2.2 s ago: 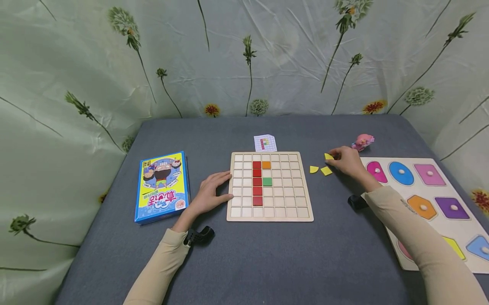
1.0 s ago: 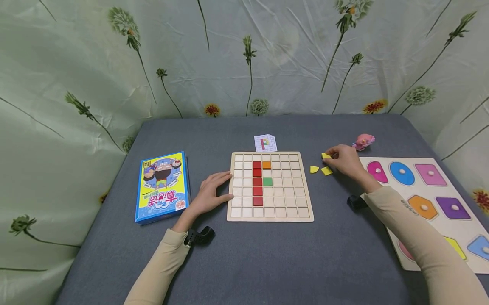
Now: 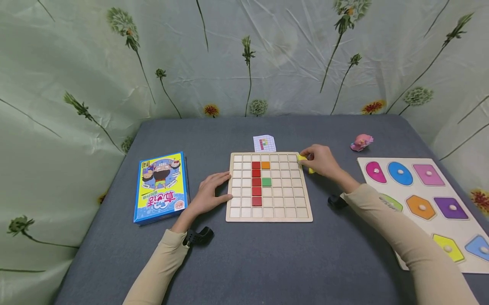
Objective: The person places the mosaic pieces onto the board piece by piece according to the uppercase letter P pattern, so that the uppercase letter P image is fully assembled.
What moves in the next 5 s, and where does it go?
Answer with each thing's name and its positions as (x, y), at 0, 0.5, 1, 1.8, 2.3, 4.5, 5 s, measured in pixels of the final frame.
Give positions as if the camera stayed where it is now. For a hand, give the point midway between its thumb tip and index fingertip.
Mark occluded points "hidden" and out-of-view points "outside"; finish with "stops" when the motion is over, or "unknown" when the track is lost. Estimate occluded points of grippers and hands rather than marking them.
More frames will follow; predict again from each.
yellow rounded mosaic tile: (301, 158) (287, 160) (280, 164) (275, 165) stops
right hand: (299, 159) (284, 162) (277, 165) (273, 166) (273, 166) (324, 170) (325, 173)

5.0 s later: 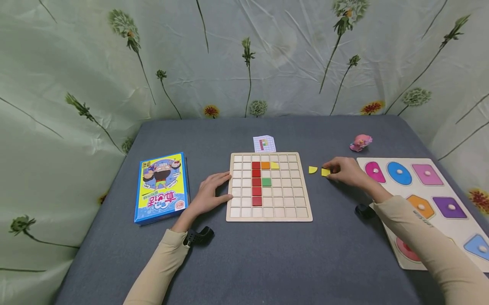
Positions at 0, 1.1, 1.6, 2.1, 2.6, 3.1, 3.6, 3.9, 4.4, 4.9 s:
yellow square mosaic tile: (325, 172) (316, 170) (303, 170) (290, 170) (283, 171) (278, 173) stops
right hand: (324, 173) (316, 171) (301, 171) (288, 171) (280, 172) (275, 174) (272, 174) (275, 171) (295, 164) (307, 167)

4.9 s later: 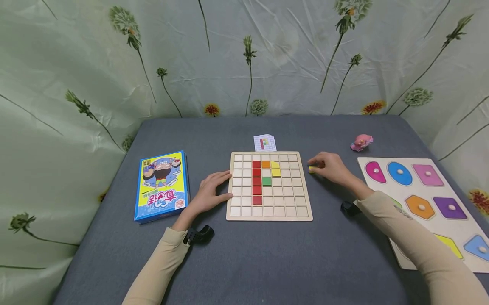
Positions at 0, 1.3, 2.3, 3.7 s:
yellow rounded mosaic tile: (313, 169) (313, 169) (300, 173) hidden
right hand: (308, 167) (310, 172) (298, 176) unknown

